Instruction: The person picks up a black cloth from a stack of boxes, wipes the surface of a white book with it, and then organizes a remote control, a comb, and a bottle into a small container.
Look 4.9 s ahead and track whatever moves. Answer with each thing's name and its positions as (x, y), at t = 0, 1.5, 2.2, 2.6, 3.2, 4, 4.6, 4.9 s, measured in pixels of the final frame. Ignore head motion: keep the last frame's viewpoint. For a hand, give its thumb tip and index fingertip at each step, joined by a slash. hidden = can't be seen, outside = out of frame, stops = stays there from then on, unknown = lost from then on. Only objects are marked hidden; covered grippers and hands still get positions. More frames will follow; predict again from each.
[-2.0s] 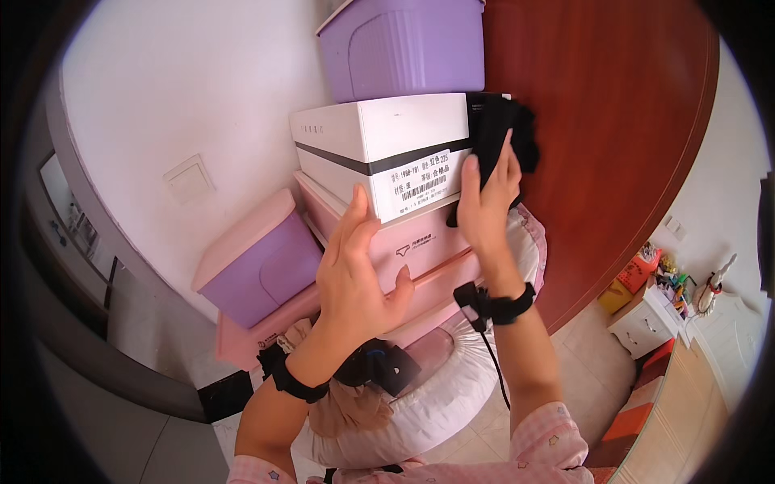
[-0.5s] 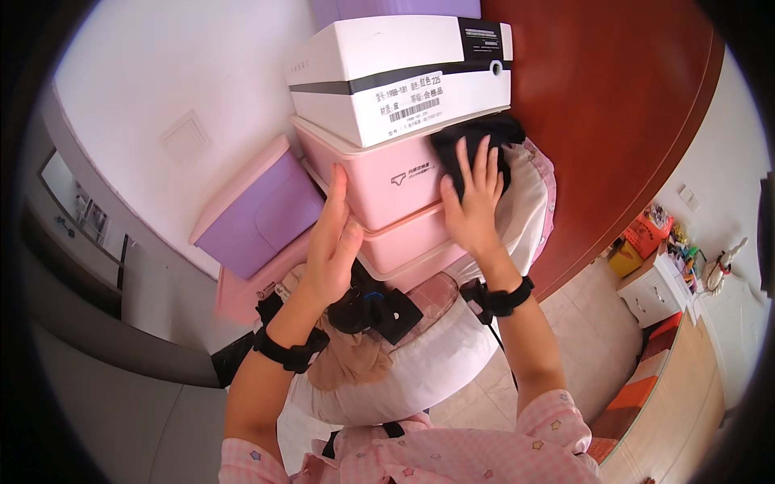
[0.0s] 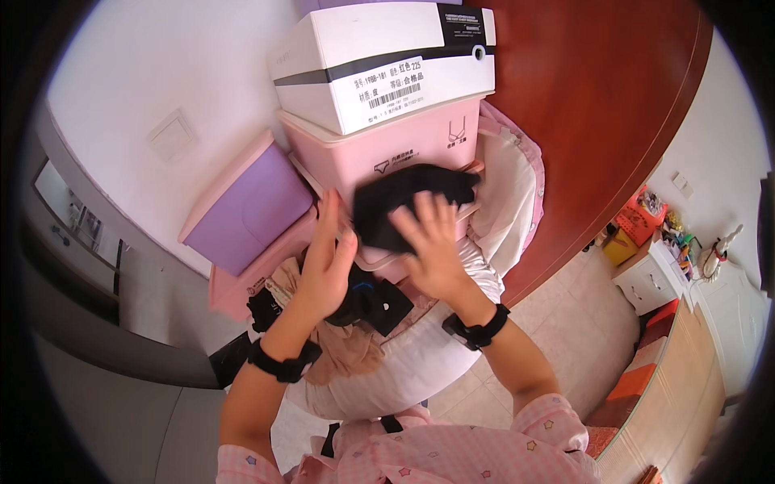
black cloth: (409, 203) (422, 263) (425, 262) (488, 242) (340, 135) (374, 193) (374, 195) (308, 174)
left hand: (351, 235)/(330, 195) (384, 235)/(338, 211) (387, 229)/(339, 205) (397, 241)/(359, 196) (265, 213)/(252, 179) (270, 226)/(261, 191) (302, 263)/(295, 228) (283, 256)/(259, 206)
right hand: (405, 254)/(392, 210) (399, 296)/(410, 270) (407, 298)/(405, 276) (475, 272)/(485, 234) (338, 198)/(332, 162) (379, 262)/(361, 232) (383, 258)/(374, 235) (318, 232)/(313, 208)

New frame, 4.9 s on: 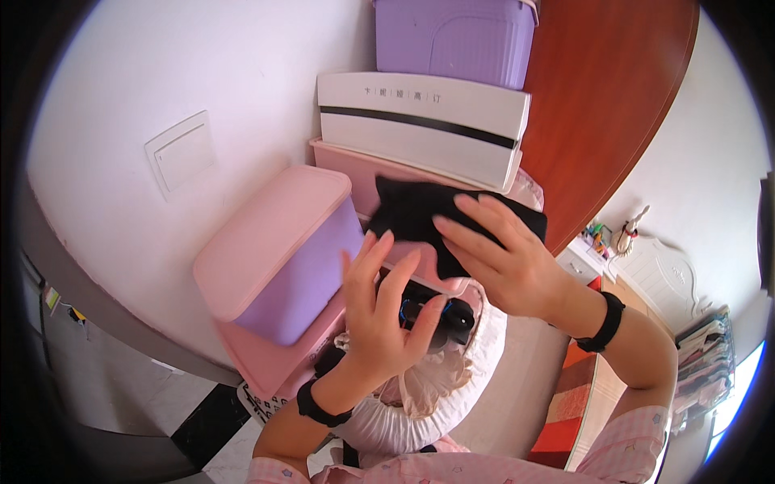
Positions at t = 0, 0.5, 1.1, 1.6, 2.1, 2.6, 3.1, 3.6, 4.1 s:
black cloth: (448, 218) (429, 107) (414, 108) (349, 103) (387, 111) (589, 269) (559, 358) (591, 359) (622, 219)
left hand: (433, 299)/(412, 252) (468, 239)/(424, 179) (441, 159)/(402, 135) (317, 116)/(330, 118) (397, 129)/(379, 127) (597, 268)/(579, 220) (569, 337)/(571, 317) (585, 343)/(586, 337) (613, 191)/(614, 181)
right hand: (472, 268)/(465, 248) (490, 161)/(461, 130) (435, 169)/(414, 147) (343, 141)/(339, 134) (410, 157)/(387, 138) (603, 280)/(595, 259) (561, 338)/(554, 331) (601, 356)/(599, 351) (635, 217)/(636, 217)

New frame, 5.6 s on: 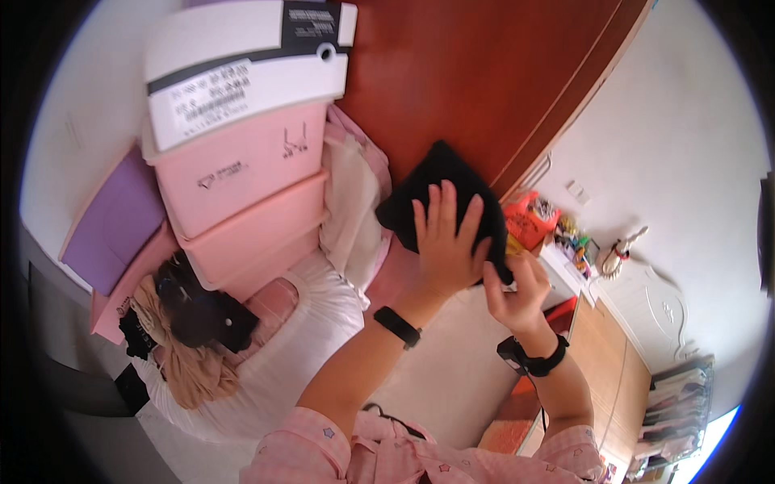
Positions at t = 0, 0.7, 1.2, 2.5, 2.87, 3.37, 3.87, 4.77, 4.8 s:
black cloth: (442, 206) (387, 308) (472, 132) (525, 14) (519, 108) (481, 151) (460, 132) (424, 107) (422, 110)
left hand: (484, 237)/(471, 194) (409, 325)/(385, 300) (504, 162)/(456, 91) (549, 46)/outside (542, 149)/(536, 86) (503, 191)/(495, 138) (475, 163)/(467, 106) (471, 125)/(445, 84) (472, 130)/(445, 88)
right hand: (492, 261)/(503, 265) (423, 329)/(421, 323) (544, 185)/(568, 141) (516, 40)/outside (508, 166)/(539, 95) (468, 210)/(499, 145) (437, 208)/(474, 140) (377, 167)/(405, 94) (377, 171)/(405, 97)

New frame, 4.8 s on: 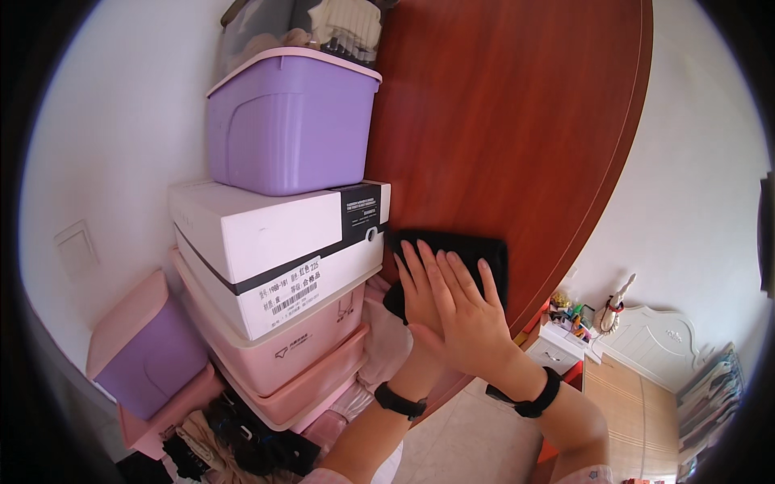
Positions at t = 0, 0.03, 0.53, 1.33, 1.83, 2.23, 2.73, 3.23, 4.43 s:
black cloth: (451, 269) (449, 271) (479, 349) (471, 407) (399, 413) (293, 259) (353, 217) (343, 269) (307, 327)
left hand: (486, 276)/(463, 243) (487, 279)/(463, 246) (487, 353)/(467, 335) (471, 425)/(474, 415) (387, 426)/(363, 418) (242, 333)/(221, 333) (308, 320)/(299, 316) (273, 376)/(249, 363) (233, 372)/(221, 331)
right hand: (420, 324)/(437, 263) (420, 327)/(438, 266) (456, 404)/(473, 357) (482, 417)/(483, 387) (432, 366)/(433, 351) (239, 286)/(263, 214) (314, 241)/(344, 184) (310, 279)/(356, 233) (272, 352)/(307, 313)

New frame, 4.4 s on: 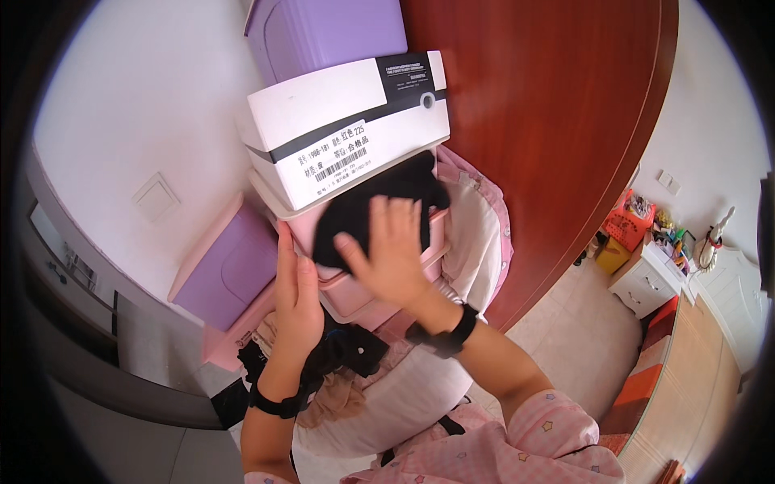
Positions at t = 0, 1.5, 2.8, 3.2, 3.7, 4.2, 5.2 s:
black cloth: (378, 211) (401, 275) (418, 257) (391, 300) (392, 298) (444, 283) (580, 387)
left hand: (293, 255)/(290, 222) (306, 277)/(306, 242) (324, 293)/(318, 267) (333, 296)/(331, 265) (336, 294)/(332, 266) (290, 309)/(286, 280) (577, 393)/(567, 388)
right hand: (341, 238)/(378, 196) (376, 316)/(400, 270) (400, 298)/(405, 252) (388, 336)/(385, 291) (378, 334)/(387, 294) (434, 291)/(443, 267) (591, 393)/(594, 361)

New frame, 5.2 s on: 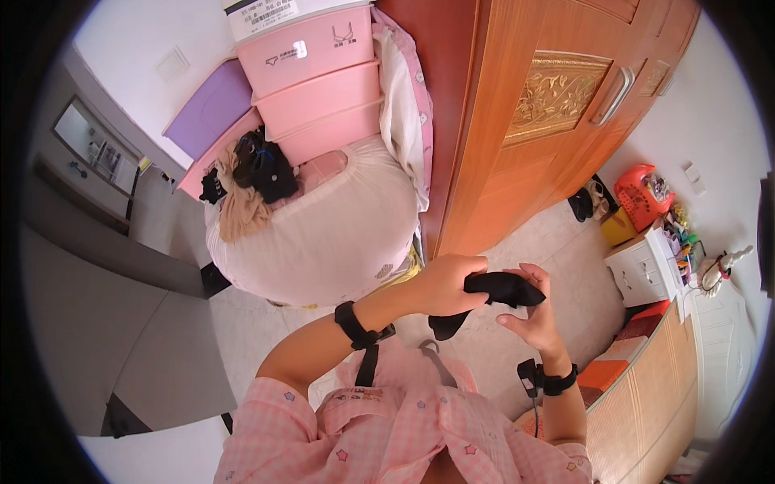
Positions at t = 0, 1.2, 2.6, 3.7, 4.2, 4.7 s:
black cloth: (490, 294) (420, 302) (413, 285) (413, 252) (415, 231) (396, 224)
left hand: (484, 299)/(472, 286) (383, 306)/(385, 292) (330, 235)/(327, 198) (362, 237)/(372, 205) (377, 246)/(394, 230) (328, 244)/(344, 225)
right hand: (502, 310)/(518, 271) (451, 299)/(449, 292) (400, 307)/(408, 286) (408, 260)/(413, 251) (401, 238)/(415, 232) (359, 238)/(389, 217)

